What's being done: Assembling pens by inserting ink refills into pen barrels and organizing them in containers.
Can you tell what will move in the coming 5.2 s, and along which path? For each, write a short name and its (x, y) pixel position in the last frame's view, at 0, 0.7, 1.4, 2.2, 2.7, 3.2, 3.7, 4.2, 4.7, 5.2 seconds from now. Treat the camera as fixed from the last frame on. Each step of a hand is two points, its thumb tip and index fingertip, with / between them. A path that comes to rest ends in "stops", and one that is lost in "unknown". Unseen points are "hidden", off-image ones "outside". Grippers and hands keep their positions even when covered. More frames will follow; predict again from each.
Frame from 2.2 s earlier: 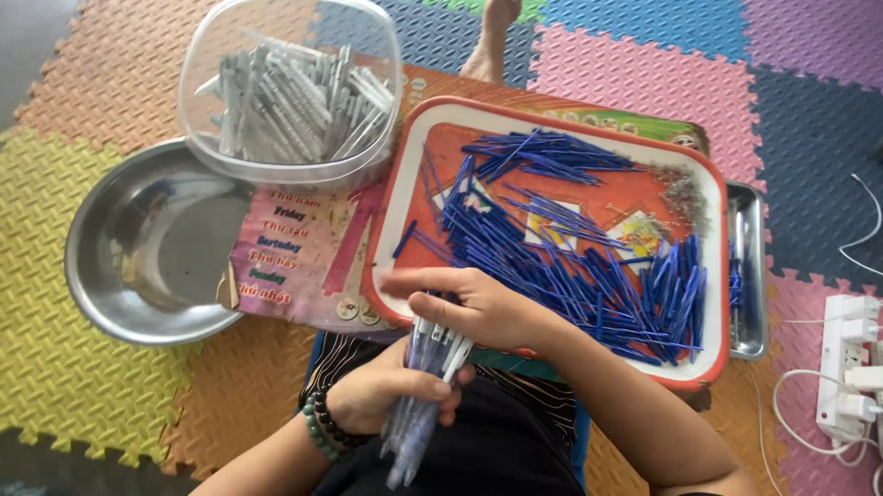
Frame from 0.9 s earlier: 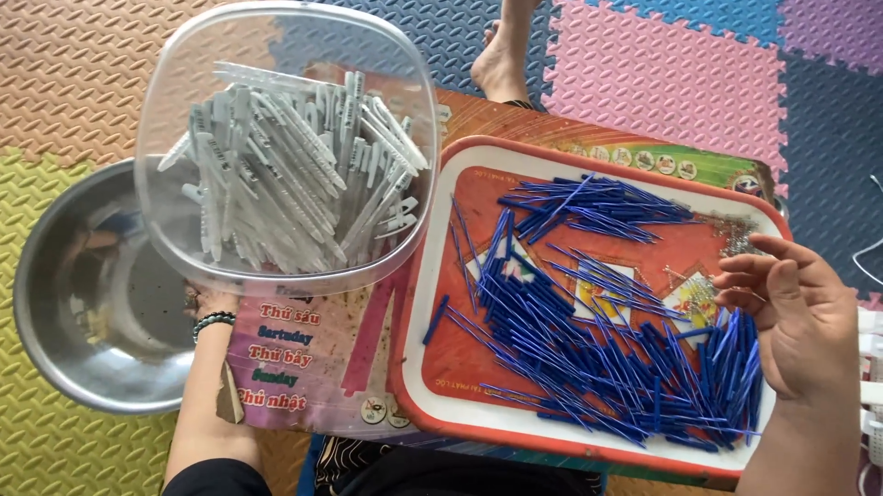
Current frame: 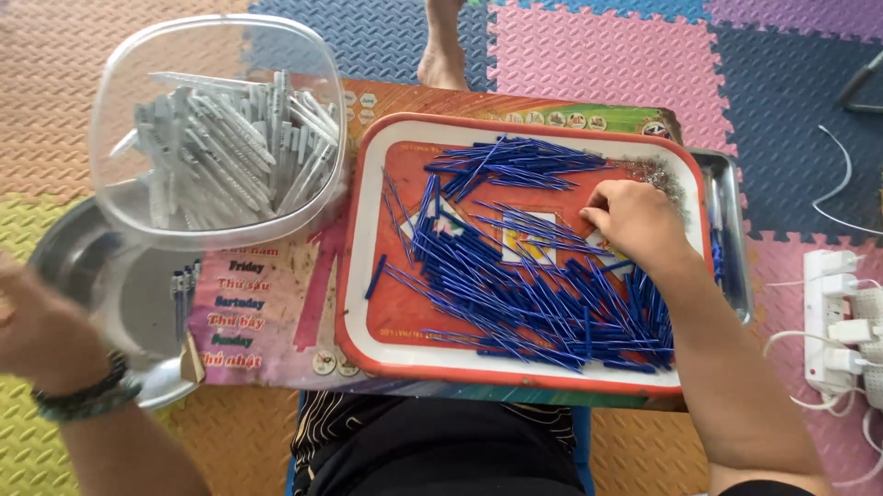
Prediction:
clear pen barrel with white clip: hidden hidden hidden (535, 252) (535, 264) (536, 266) (530, 259) (505, 230) stops
left hand: outside/(21, 278) (311, 150)/(321, 140) (337, 177)/(297, 164) (549, 223)/(552, 189) (550, 239)/(551, 208) (553, 242)/(556, 211) (545, 232)/(547, 205) (505, 192)/(511, 160) (508, 196)/(514, 166) (514, 201)/(521, 176)
right hand: (590, 214)/(599, 213) (617, 221)/(603, 209) (615, 223)/(602, 211) (583, 199)/(591, 191) (570, 207)/(582, 201) (574, 209)/(583, 204) (564, 217)/(569, 213) (564, 261)/(564, 252) (556, 243)/(560, 236) (560, 243)/(561, 243)

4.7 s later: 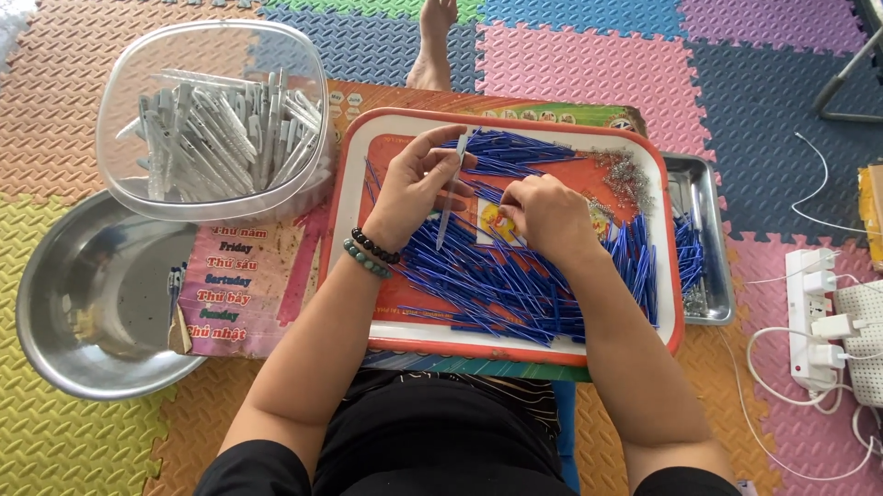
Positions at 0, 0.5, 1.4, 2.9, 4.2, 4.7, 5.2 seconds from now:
clear pen barrel with white clip: (451, 192) (453, 195) (472, 226) (474, 232) (470, 227) (470, 229) (451, 201)
thin blue ink refill: hidden (482, 230) (517, 168) hidden hidden hidden hidden
dark blue pen plunger: hidden hidden hidden (525, 171) (508, 178) hidden hidden
left hand: (452, 154)/(459, 127) (458, 159)/(467, 137) (485, 199)/(502, 181) (486, 202)/(503, 185) (483, 198)/(495, 187) (483, 200)/(494, 188) (461, 166)/(465, 150)
right hand: (506, 210)/(510, 203) (505, 206)/(507, 206) (519, 163)/(528, 161) (555, 149)/(552, 142) (515, 172)/(505, 171) (513, 175)/(509, 184) (561, 178)/(561, 177)

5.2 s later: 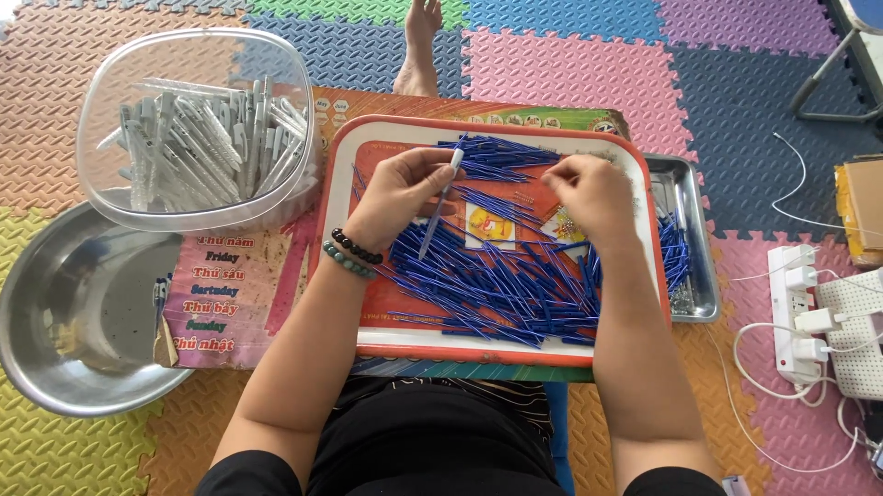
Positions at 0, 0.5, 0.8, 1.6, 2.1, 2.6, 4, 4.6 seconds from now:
clear pen barrel with white clip: (440, 204) (333, 176) (276, 250) (285, 281) stops
left hand: (449, 170)/(453, 153) (335, 183)/(330, 154) (281, 251)/(273, 235) (232, 121)/(232, 113) (283, 156)/(276, 146) (293, 148)/(279, 143) (485, 219)/(491, 182) (472, 214)/(481, 185)
right hand: (548, 180)/(548, 179) (528, 193)/(527, 182) (531, 193)/(527, 180) (536, 186)/(535, 178) (526, 208)/(524, 202) (531, 178)/(533, 177) (516, 166)/(524, 159) (504, 172)/(508, 169)

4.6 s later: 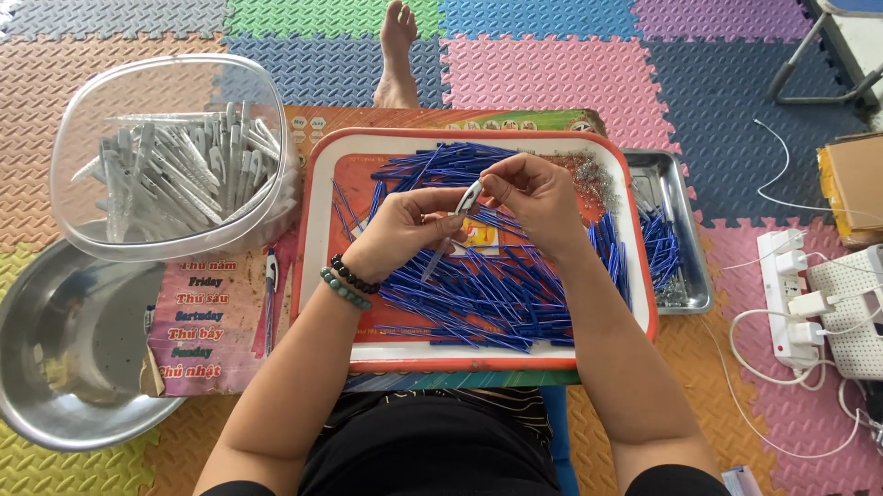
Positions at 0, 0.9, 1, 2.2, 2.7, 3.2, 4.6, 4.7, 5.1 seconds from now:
clear pen barrel with white clip: (451, 230) (433, 201) (432, 200) (442, 229) (457, 249) (459, 235) (461, 241) stops
thin blue ink refill: hidden hidden hidden (498, 187) (505, 166) hidden hidden hidden hidden
left hand: (455, 221)/(463, 192) (437, 190)/(437, 162) (434, 185)/(432, 157) (450, 224)/(465, 197) (463, 245)/(479, 200) (459, 240)/(469, 178) (461, 242)/(475, 196) stops
right hand: (483, 178)/(488, 175) (482, 194)/(483, 191) (484, 197)/(485, 197) (495, 183)/(505, 161) (493, 171)/(520, 128) (485, 175)/(482, 182) (503, 161)/(511, 141) stops

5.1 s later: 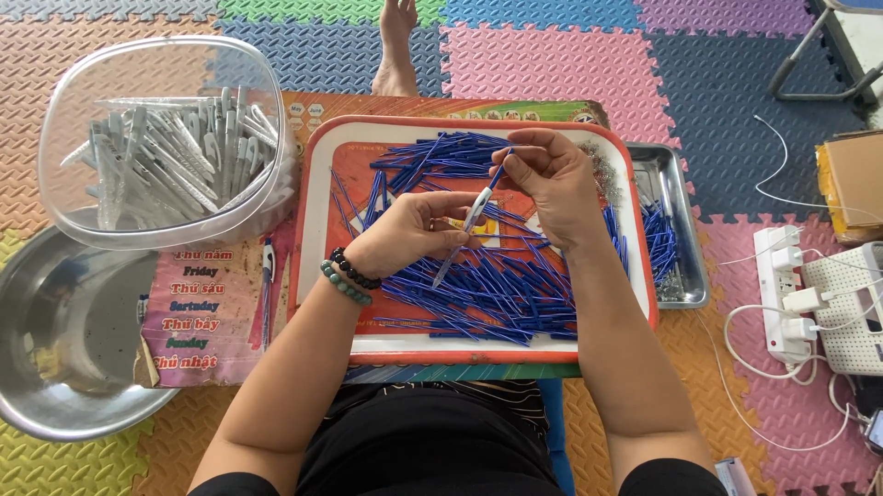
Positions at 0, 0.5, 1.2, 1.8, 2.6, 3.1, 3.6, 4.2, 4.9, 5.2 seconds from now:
clear pen barrel with white clip: (462, 237) (463, 239) (461, 233) (460, 235) (461, 243) (461, 245) (455, 235) (265, 266) (252, 298) (252, 298)
left hand: (462, 238)/(479, 193) (463, 239)/(479, 195) (460, 232)/(475, 189) (460, 236)/(475, 194) (463, 242)/(481, 201) (462, 245)/(481, 204) (459, 235)/(473, 195) (277, 269)/(270, 247) (161, 188)/(168, 190) (148, 159)/(104, 174)
right hand: (507, 157)/(514, 136) (508, 161)/(510, 153) (495, 170)/(497, 171) (492, 172)/(498, 182) (497, 176)/(508, 184) (493, 180)/(508, 186) (519, 152)/(521, 163) (502, 199)/(506, 193) stops

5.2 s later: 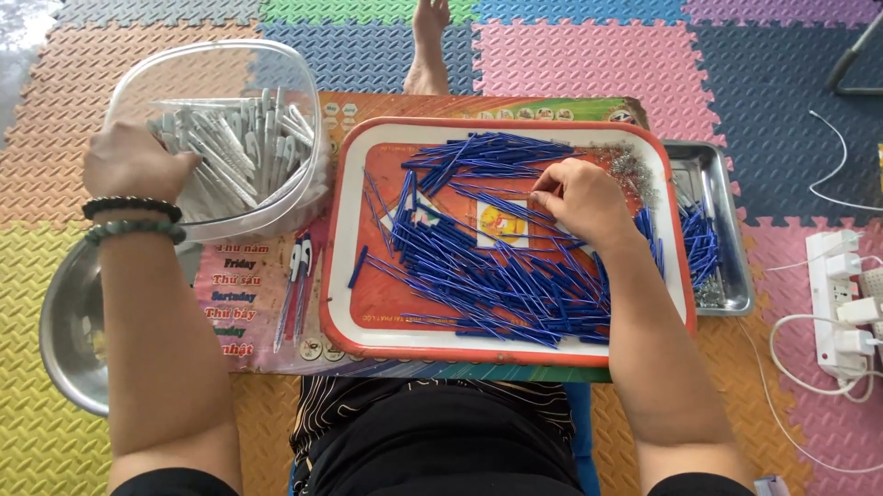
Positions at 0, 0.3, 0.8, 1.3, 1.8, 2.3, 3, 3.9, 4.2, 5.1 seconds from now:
clear pen barrel with white clip: hidden (201, 68) (485, 223) (481, 227) (459, 214) (463, 220) (475, 229) (475, 227) (476, 233) (480, 241)
left hand: (196, 159)/(158, 172) (211, 77)/(198, 48) (491, 204)/(491, 176) (490, 209)/(492, 180) (465, 190)/(460, 159) (465, 196)/(473, 171) (476, 212)/(489, 186) (475, 208)/(488, 182) (476, 212)/(487, 185) (481, 223)/(495, 198)
right hand: (537, 198)/(542, 196) (544, 177)/(535, 154) (523, 160)/(532, 150) (506, 179)/(512, 172) (495, 189)/(495, 188) (521, 153)/(536, 123) (518, 159)/(557, 109) (540, 270)/(545, 264) (521, 255)/(531, 249) (534, 158)/(540, 140)

